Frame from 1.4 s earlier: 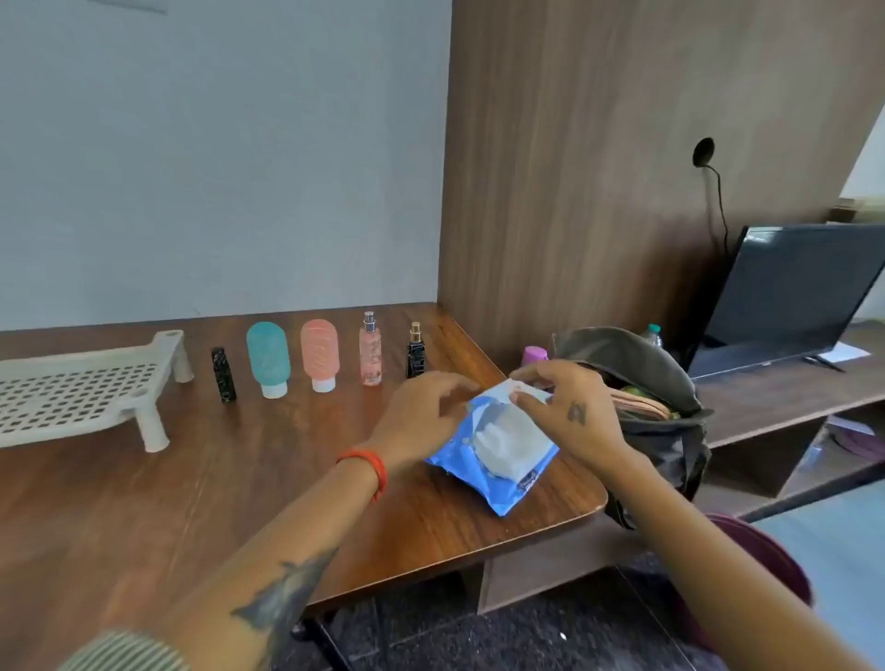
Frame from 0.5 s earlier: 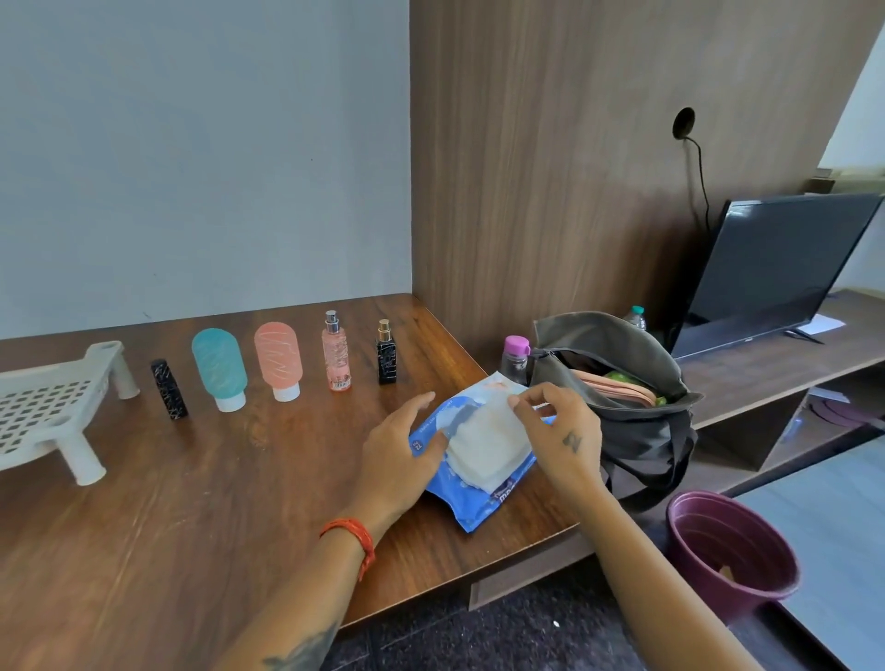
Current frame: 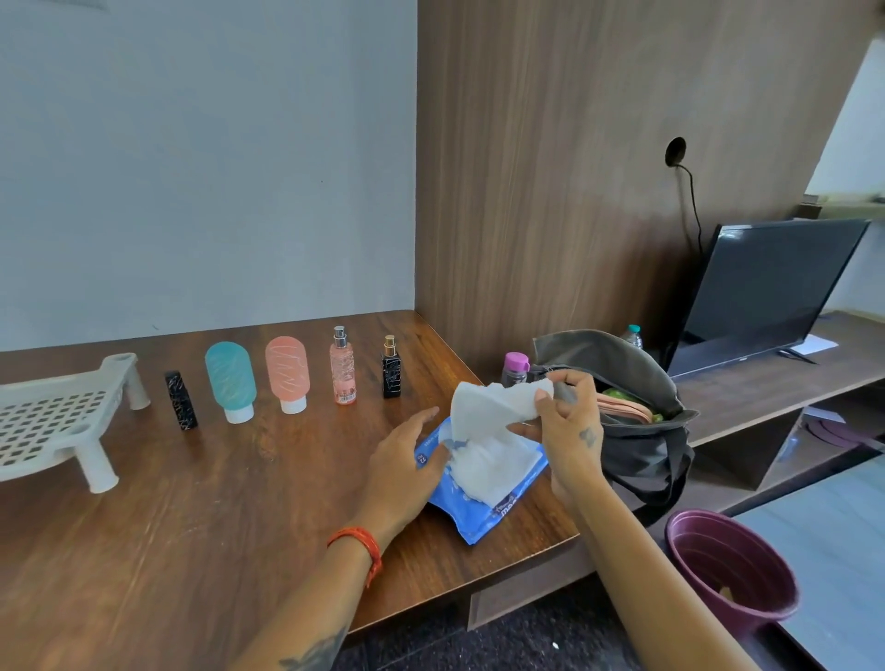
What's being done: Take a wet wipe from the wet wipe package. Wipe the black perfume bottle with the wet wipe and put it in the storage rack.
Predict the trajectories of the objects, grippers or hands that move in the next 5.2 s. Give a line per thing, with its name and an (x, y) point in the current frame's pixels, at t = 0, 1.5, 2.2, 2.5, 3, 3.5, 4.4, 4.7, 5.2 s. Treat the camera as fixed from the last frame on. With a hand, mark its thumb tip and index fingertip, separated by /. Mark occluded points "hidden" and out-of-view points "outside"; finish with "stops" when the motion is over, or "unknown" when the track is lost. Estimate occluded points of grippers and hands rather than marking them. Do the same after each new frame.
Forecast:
white wet wipe: (491, 407) (389, 330) (308, 393) (300, 400) (320, 414) (302, 425) (306, 424) (300, 454) (303, 463)
black perfume bottle: (391, 371) (380, 369) (298, 436) (283, 444) (278, 450) (273, 447) stops
left hand: (448, 435)/(435, 401) (316, 415)/(315, 382) (285, 403)/(289, 385) (289, 405)/(290, 384) (299, 408)/(299, 389) (290, 410)/(292, 387) (285, 405)/(286, 384) stops
right hand: (541, 389)/(548, 377) (371, 332)/(392, 327) (293, 397)/(305, 394) (288, 394)/(294, 382) (320, 404)/(333, 385) (313, 424)/(299, 411) (318, 434)/(305, 421) (314, 463)/(295, 453) (316, 465)/(298, 466)

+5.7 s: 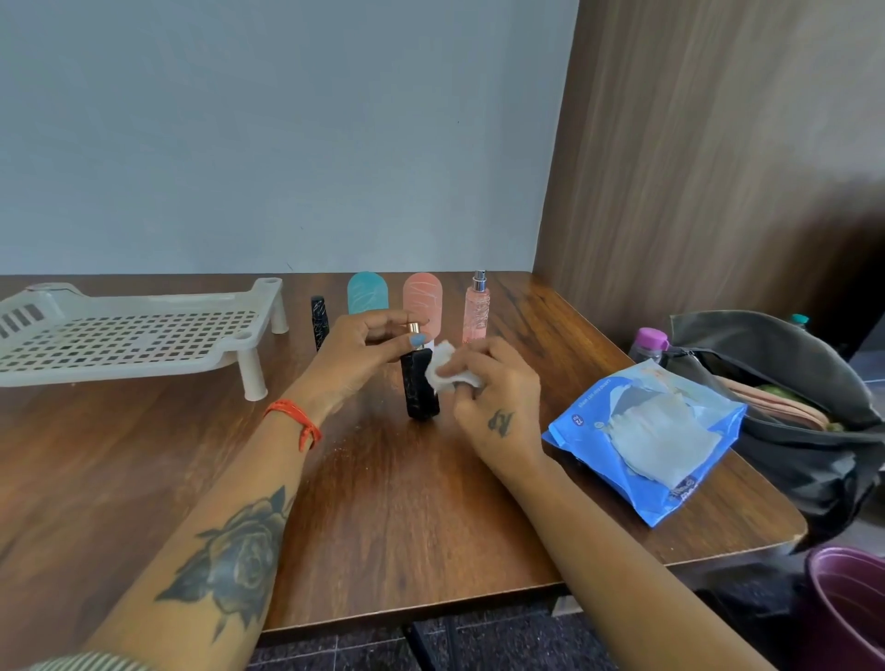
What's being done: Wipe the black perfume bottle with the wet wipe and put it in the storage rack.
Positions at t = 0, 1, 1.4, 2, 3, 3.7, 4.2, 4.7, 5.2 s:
white wet wipe: (444, 368) (446, 366) (429, 385) (439, 355) (438, 361) (429, 368) (436, 378) (449, 384) (446, 384)
right hand: (457, 384)/(443, 373) (450, 376)/(445, 359) (447, 394)/(434, 389) (452, 361)/(445, 344) (453, 364)/(439, 351) (451, 373)/(437, 363) (456, 386)/(437, 379) (465, 389)/(449, 383) (456, 383)/(446, 373)

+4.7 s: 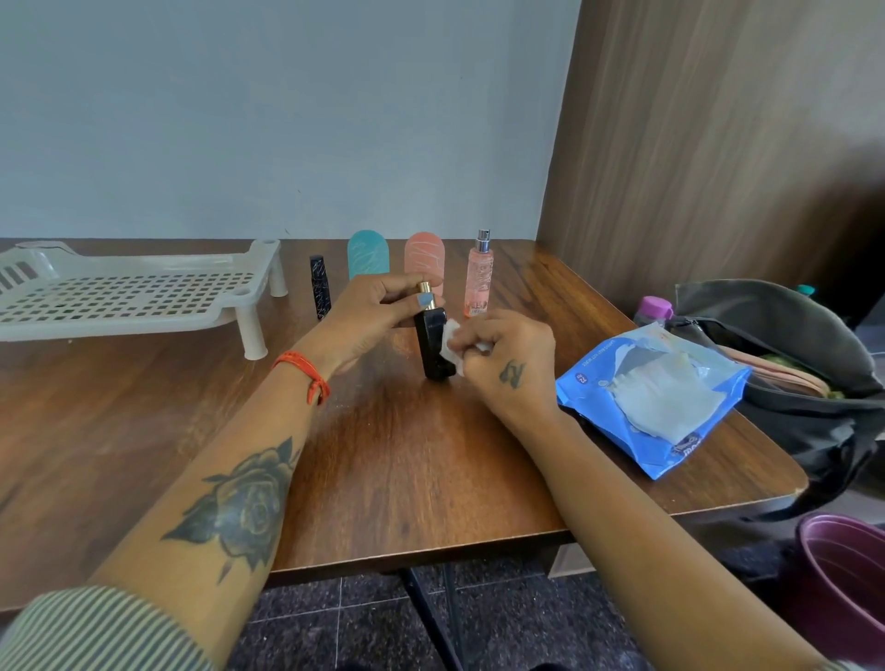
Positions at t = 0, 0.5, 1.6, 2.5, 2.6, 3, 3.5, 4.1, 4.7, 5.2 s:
white wet wipe: (452, 343) (449, 342) (450, 360) (458, 318) (438, 312) (431, 311) (429, 311) (460, 317) (466, 314) (430, 312)
right hand: (468, 348)/(452, 342) (459, 341)/(449, 331) (458, 366)/(452, 364) (474, 330)/(461, 326) (457, 329)/(447, 315) (455, 330)/(438, 312) (444, 333)/(433, 312) (480, 321)/(458, 299) (480, 316)/(467, 293) (453, 322)/(437, 303)

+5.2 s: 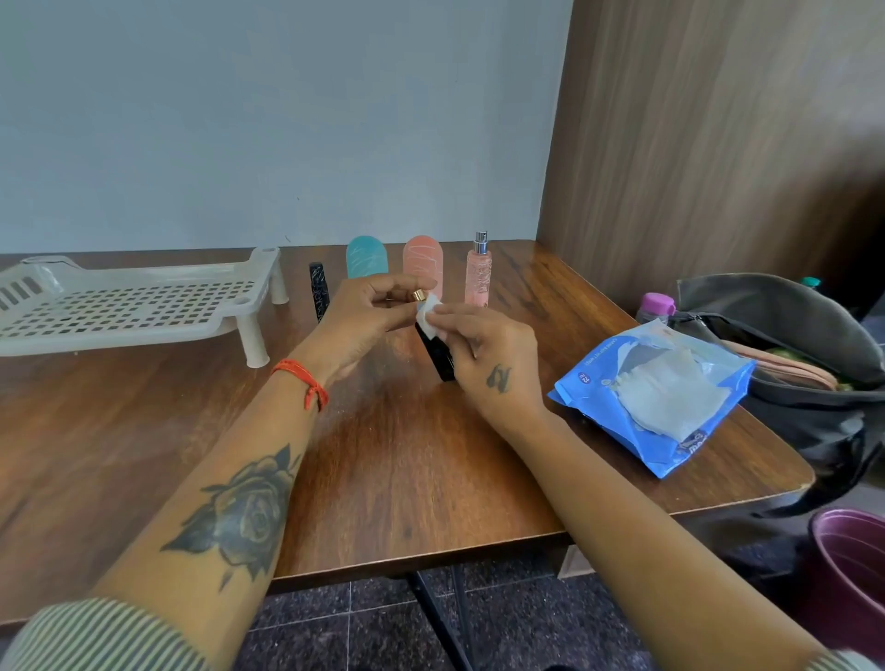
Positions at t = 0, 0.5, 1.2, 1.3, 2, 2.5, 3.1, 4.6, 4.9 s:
white wet wipe: (429, 315) (428, 311) (453, 352) (453, 329) (442, 377) (447, 357) (431, 320) (448, 313) (456, 343)
right hand: (452, 325)/(436, 306) (445, 329)/(426, 317) (472, 344)/(452, 336) (472, 332)/(454, 317) (448, 381)/(434, 380) (454, 360)/(442, 358) (451, 336)/(431, 314) (464, 316)/(452, 299) (474, 340)/(456, 327)

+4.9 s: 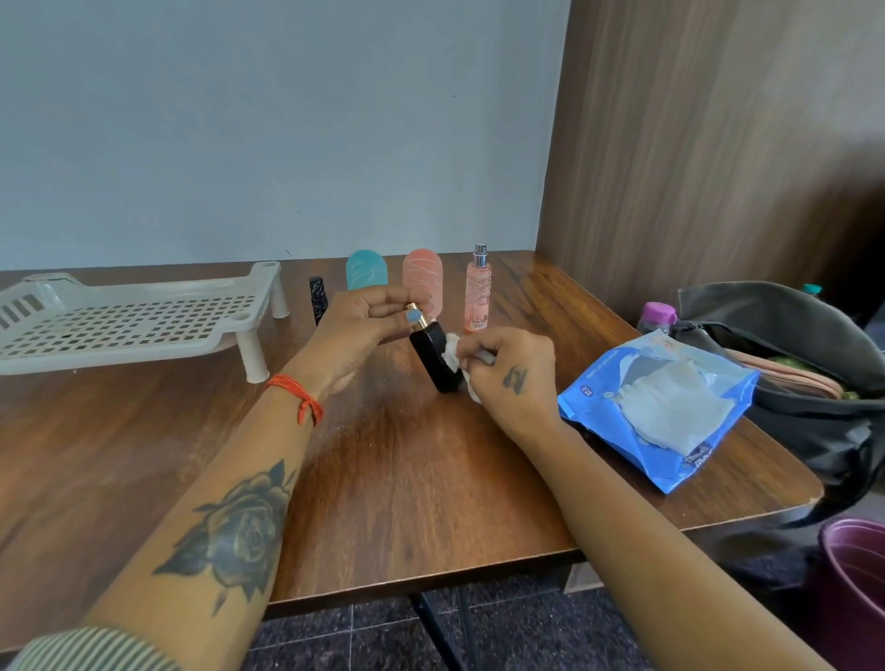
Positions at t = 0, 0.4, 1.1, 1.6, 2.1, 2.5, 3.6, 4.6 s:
white wet wipe: (456, 356) (452, 374) (442, 361) (442, 365) (438, 370) (449, 328) (447, 363) (473, 355)
black perfume bottle: (434, 353) (430, 353) (426, 352) (427, 352) (427, 353) (441, 360) (426, 314) (426, 338)
left hand: (420, 316)/(429, 296) (418, 315)/(427, 294) (415, 315)/(424, 294) (419, 309)/(430, 291) (425, 316)/(431, 294) (431, 322)/(433, 293) (407, 281)/(406, 260) (424, 305)/(424, 278)
right hand: (474, 352)/(457, 340) (462, 372)/(456, 379) (463, 370)/(446, 367) (458, 368)/(445, 371) (457, 380)/(446, 382) (464, 332)/(450, 311) (450, 342)/(450, 342) (466, 318)/(470, 326)

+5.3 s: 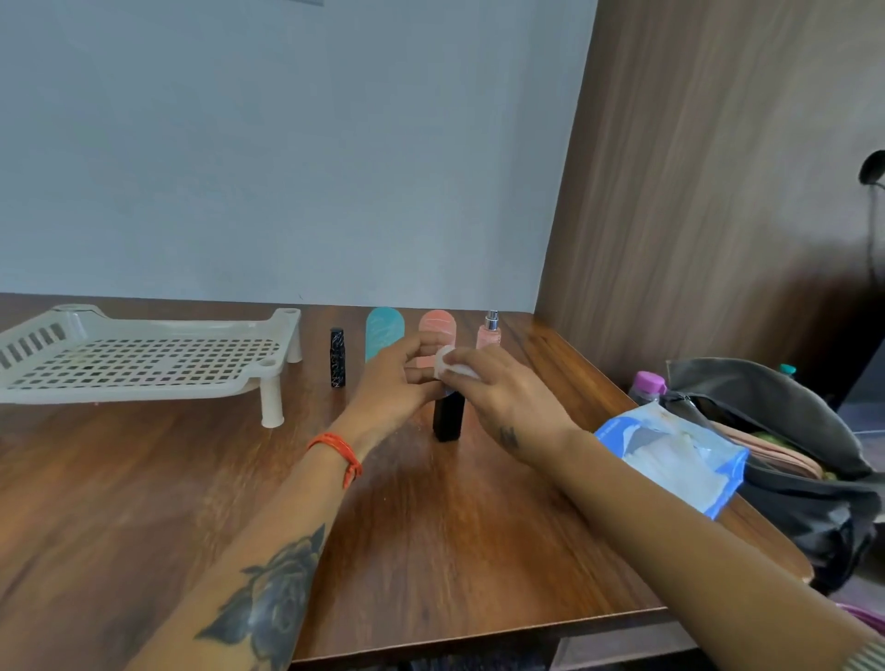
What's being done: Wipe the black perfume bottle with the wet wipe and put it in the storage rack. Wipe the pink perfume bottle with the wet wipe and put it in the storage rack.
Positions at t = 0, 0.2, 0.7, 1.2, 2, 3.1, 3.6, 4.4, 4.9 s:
white wet wipe: (451, 364) (461, 372) (468, 379) (503, 429) (521, 447) stops
black perfume bottle: (448, 407) (448, 406) (451, 406) (450, 406) (453, 398) (251, 325) (255, 330) stops
left hand: (457, 383)/(455, 335) (459, 387)/(458, 339) (459, 389)/(455, 337) (463, 388)/(454, 342) (424, 349)/(422, 323) (208, 290)/(225, 294) (209, 286)/(226, 292) (215, 287)/(229, 293) (259, 283)/(250, 262)
right hand: (473, 391)/(446, 367) (490, 398)/(468, 379) (460, 347)/(445, 357) (487, 426)/(482, 414) (468, 364)/(456, 355) (268, 292)/(248, 288) (267, 296)/(248, 294) (261, 299)/(248, 292) (302, 285)/(302, 259)

